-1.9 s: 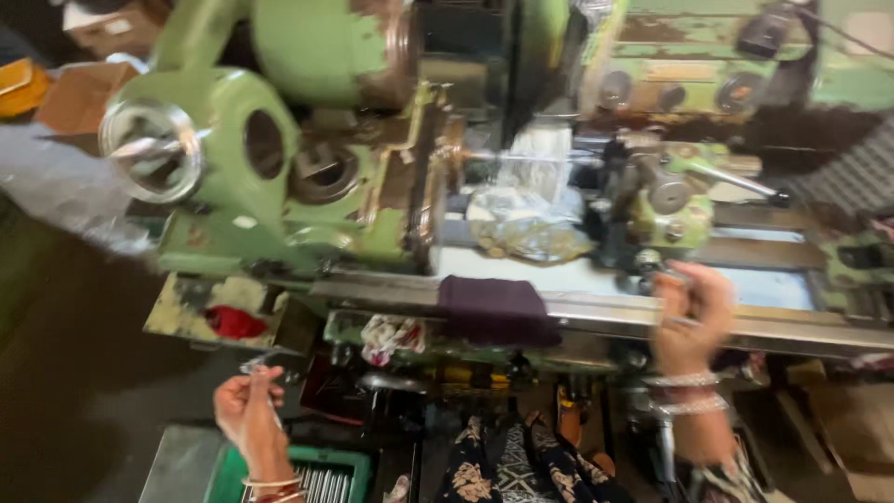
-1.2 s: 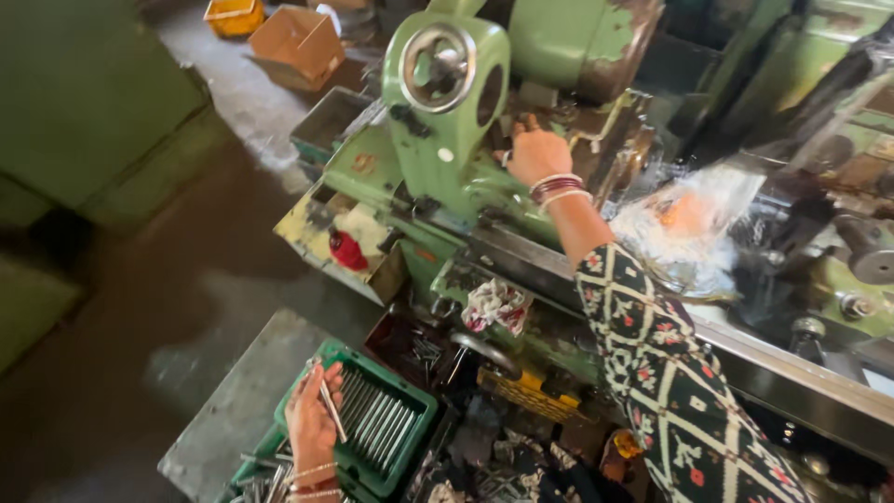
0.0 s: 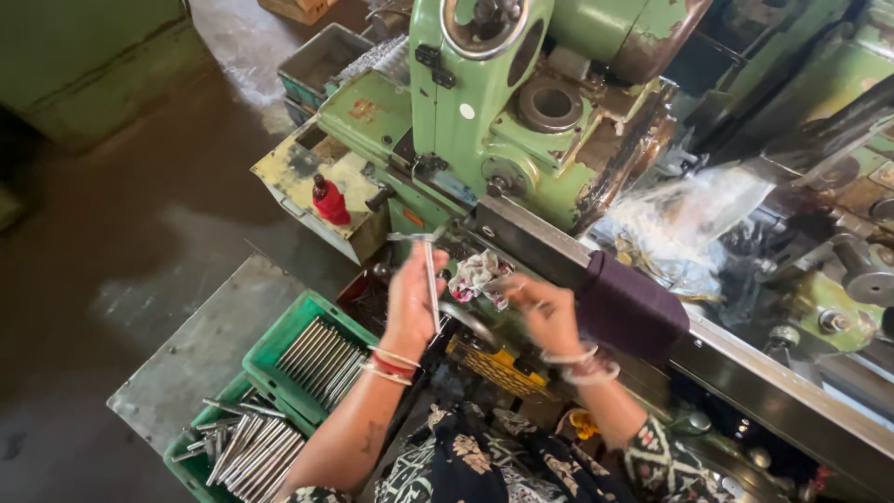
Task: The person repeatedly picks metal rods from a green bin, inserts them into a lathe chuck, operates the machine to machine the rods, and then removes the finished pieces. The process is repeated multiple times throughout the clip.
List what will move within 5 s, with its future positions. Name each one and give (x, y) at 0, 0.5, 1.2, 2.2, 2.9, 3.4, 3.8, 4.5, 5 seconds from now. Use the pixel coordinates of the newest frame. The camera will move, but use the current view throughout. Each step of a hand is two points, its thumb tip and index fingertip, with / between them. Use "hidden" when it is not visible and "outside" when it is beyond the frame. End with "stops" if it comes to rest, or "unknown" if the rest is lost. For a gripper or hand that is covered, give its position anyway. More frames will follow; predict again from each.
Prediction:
steel rod: (432, 286) (456, 302) (267, 324) (428, 315) (443, 301) hidden hidden hidden hidden
ring-shaped metal drive dog: (423, 238) (454, 250) (231, 289) (454, 303) (458, 291) (478, 301) (540, 294) (596, 301) (576, 291)
U-shaped metal snap gauge: (500, 285) (470, 319) (580, 242) (555, 113) stops
left hand: (418, 246)/(432, 249) (441, 255)/(468, 261) (252, 294)/(268, 297) (463, 306)/(447, 283) (471, 300)/(454, 281) (481, 297)/(460, 288) (413, 346)/(410, 335) (247, 381)/(239, 384) (211, 377)/(216, 382)
right hand: (511, 289)/(500, 281) (484, 322)/(470, 316) (580, 250)/(577, 239) (477, 299)/(474, 307) (483, 292)/(477, 301) (499, 295)/(496, 297) (553, 304)/(548, 310) (603, 317)/(598, 323) (585, 305)/(577, 311)

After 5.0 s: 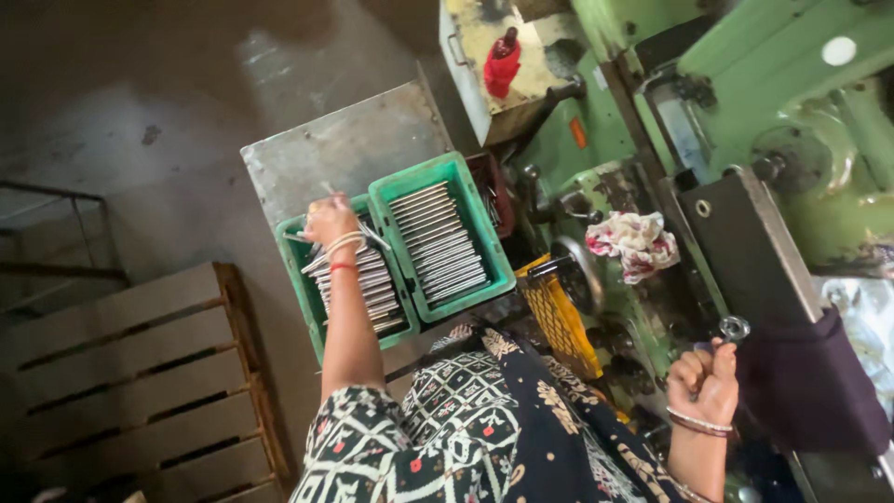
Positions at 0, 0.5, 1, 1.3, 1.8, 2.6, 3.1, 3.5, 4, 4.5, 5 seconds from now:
steel rod: (337, 204) (517, 224) (592, 326) (595, 333) (626, 294) hidden hidden outside outside outside outside
ring-shaped metal drive dog: (733, 328) (719, 333) (668, 308) (670, 312) (663, 315) outside outside outside outside stops
left hand: (337, 189)/(337, 195) (506, 209)/(515, 195) (660, 324)/(680, 298) (668, 326)/(674, 311) (701, 333)/(688, 308) outside outside outside outside outside outside
right hand: (735, 348)/(718, 347) (718, 354)/(704, 352) (674, 330)/(659, 328) (693, 349)/(688, 345) (675, 342)/(666, 331) outside/(832, 502) outside outside outside outside outside

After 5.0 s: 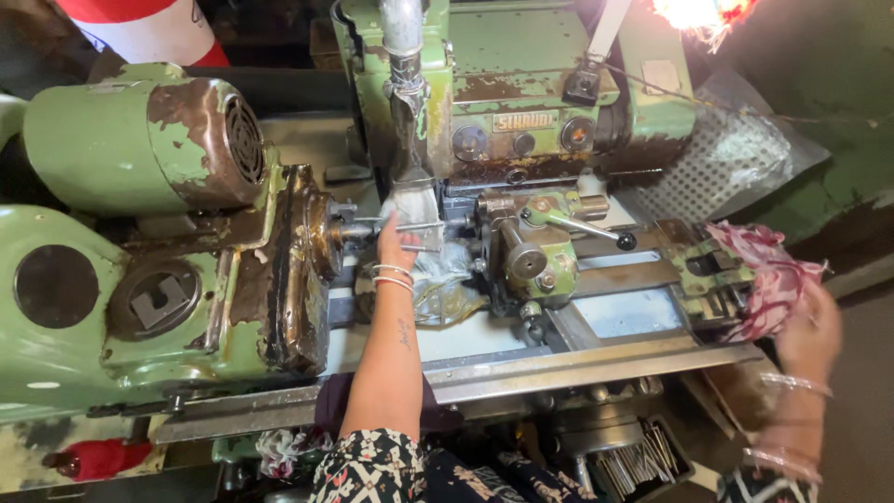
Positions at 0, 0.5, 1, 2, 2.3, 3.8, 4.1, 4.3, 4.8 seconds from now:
steel rod: (416, 249) (324, 360) outside outside outside hidden hidden hidden hidden
ring-shaped metal drive dog: hidden hidden outside outside (298, 475) (397, 401) (355, 420) (336, 428) (269, 483)
left hand: (395, 202)/(404, 209) (435, 253)/(401, 244) (200, 493)/(183, 498) outside outside outside outside outside outside/(251, 483)
right hand: (791, 298)/(789, 281) (663, 382)/(662, 370) (425, 467)/(429, 460) outside (318, 463)/(319, 467) (415, 398)/(415, 409) (376, 414)/(379, 424) (357, 426)/(359, 432) (304, 462)/(305, 486)

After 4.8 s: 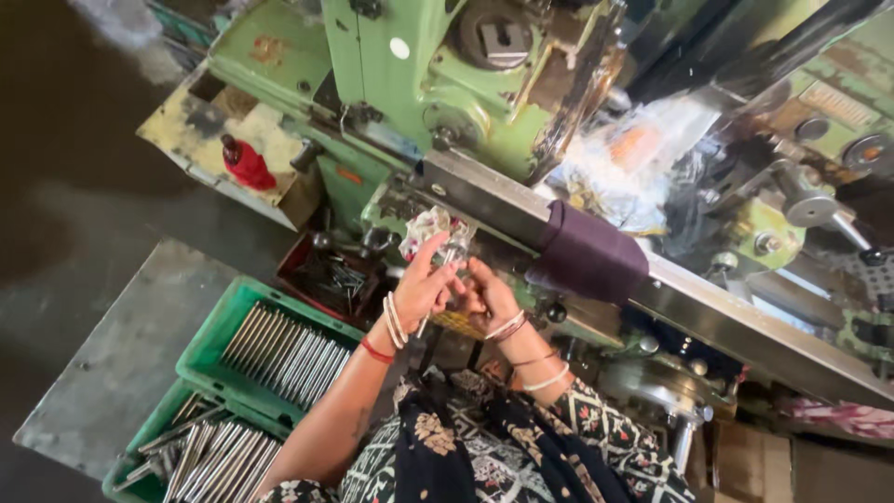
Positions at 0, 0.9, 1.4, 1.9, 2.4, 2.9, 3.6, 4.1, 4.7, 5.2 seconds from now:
steel rod: (664, 131) (664, 131) (664, 131) (664, 131) (664, 131) (674, 134) (666, 154) (668, 153) (668, 152) (667, 142)
steel rod: (430, 307) (414, 281) (498, 314) (462, 277) (685, 126) hidden hidden (686, 133) stops
ring-shaped metal drive dog: (453, 253) (453, 280) (506, 310) (480, 277) (686, 74) (664, 120) (652, 112) stops
steel tailstock lever with black knob: (849, 233) (849, 233) (849, 233) (849, 233) (844, 226) (822, 216) (822, 223) (825, 223) (822, 222) (806, 224)
left hand: (447, 269)/(446, 242) (472, 284)/(455, 267) (513, 307)/(495, 303) (509, 262)/(481, 274) (711, 77)/(686, 109) (681, 101)/(665, 116) (668, 100)/(658, 109) (666, 100)/(656, 108) (670, 97)/(656, 109) (668, 89)/(662, 99)
right hand: (473, 258)/(467, 275) (471, 282)/(476, 310) (520, 298)/(508, 319) (695, 339)/(683, 335) outside (854, 241)/(854, 232) (852, 244)/(851, 241) (852, 242)/(851, 241) (850, 243)/(849, 242) (831, 253)/(822, 255)

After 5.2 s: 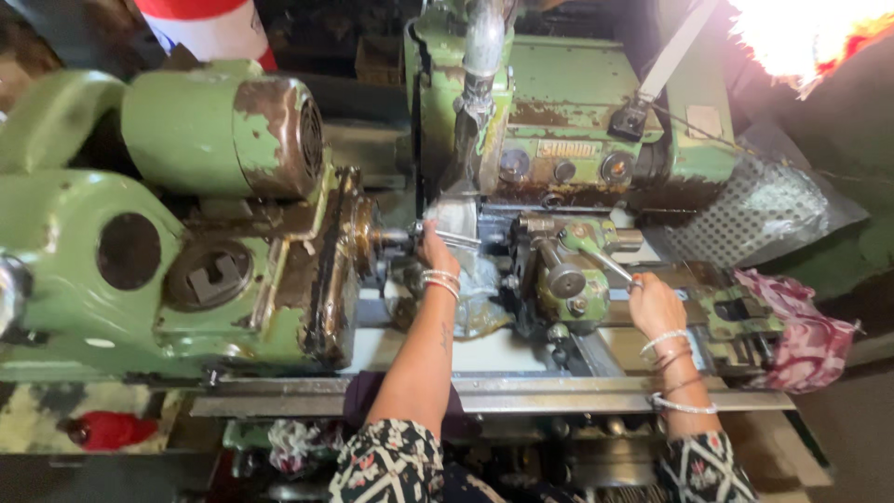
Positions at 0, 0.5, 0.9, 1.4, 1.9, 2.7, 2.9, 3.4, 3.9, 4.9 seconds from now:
steel rod: (460, 246) (463, 264) (462, 264) (458, 259) (456, 258) (310, 355) (260, 388) (99, 495) outside outside
left hand: (427, 210)/(433, 215) (423, 220)/(435, 223) (420, 220)/(427, 222) (415, 218)/(429, 220) (414, 217)/(429, 219) (484, 251)/(474, 252) (492, 260)/(467, 241) (123, 474)/(116, 482) outside outside/(257, 502)
right hand: (639, 279)/(638, 280) (651, 256)/(646, 256) (651, 256)/(647, 258) (643, 277)/(643, 275) (640, 287)/(640, 282) (748, 414)/(761, 400) (665, 410)/(667, 397) (497, 467)/(492, 459) (299, 483)/(293, 492) (290, 494)/(292, 493)

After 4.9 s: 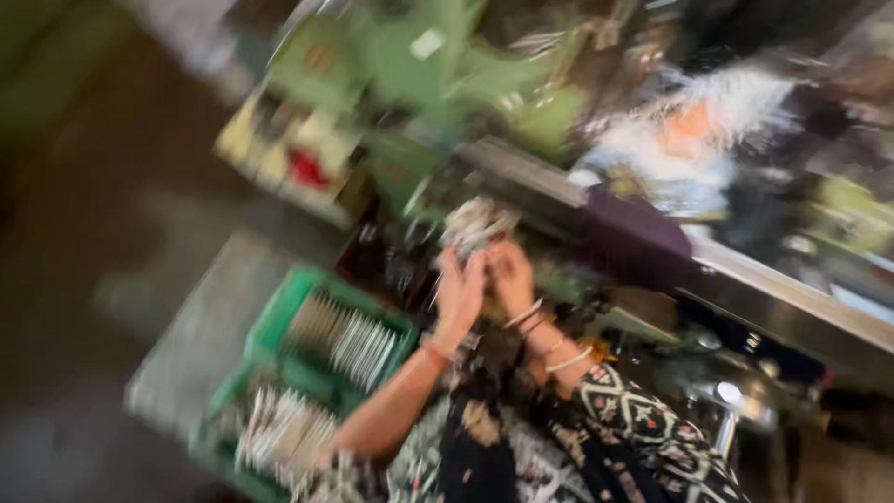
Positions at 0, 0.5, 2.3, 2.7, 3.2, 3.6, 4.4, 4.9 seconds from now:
steel rod: (378, 319) (341, 340) hidden hidden hidden hidden hidden hidden
steel rod: hidden hidden hidden (439, 283) (446, 294) (438, 258) (458, 274) (722, 73)
ring-shaped metal drive dog: (474, 253) (590, 279) (512, 239) (451, 251) (452, 238) (480, 262) (486, 275) (734, 50)
left hand: (481, 258)/(462, 247) (344, 328)/(348, 320) (267, 313)/(259, 300) (456, 265)/(449, 236) (453, 244)/(450, 232) (497, 261)/(479, 254) (513, 266)/(482, 273) (784, 48)/(746, 87)
right hand: (491, 253)/(490, 255) (602, 285)/(598, 292) (524, 243)/(518, 253) (463, 254)/(457, 277) (480, 239)/(479, 239) (497, 262)/(504, 294) (626, 316)/(619, 322) outside

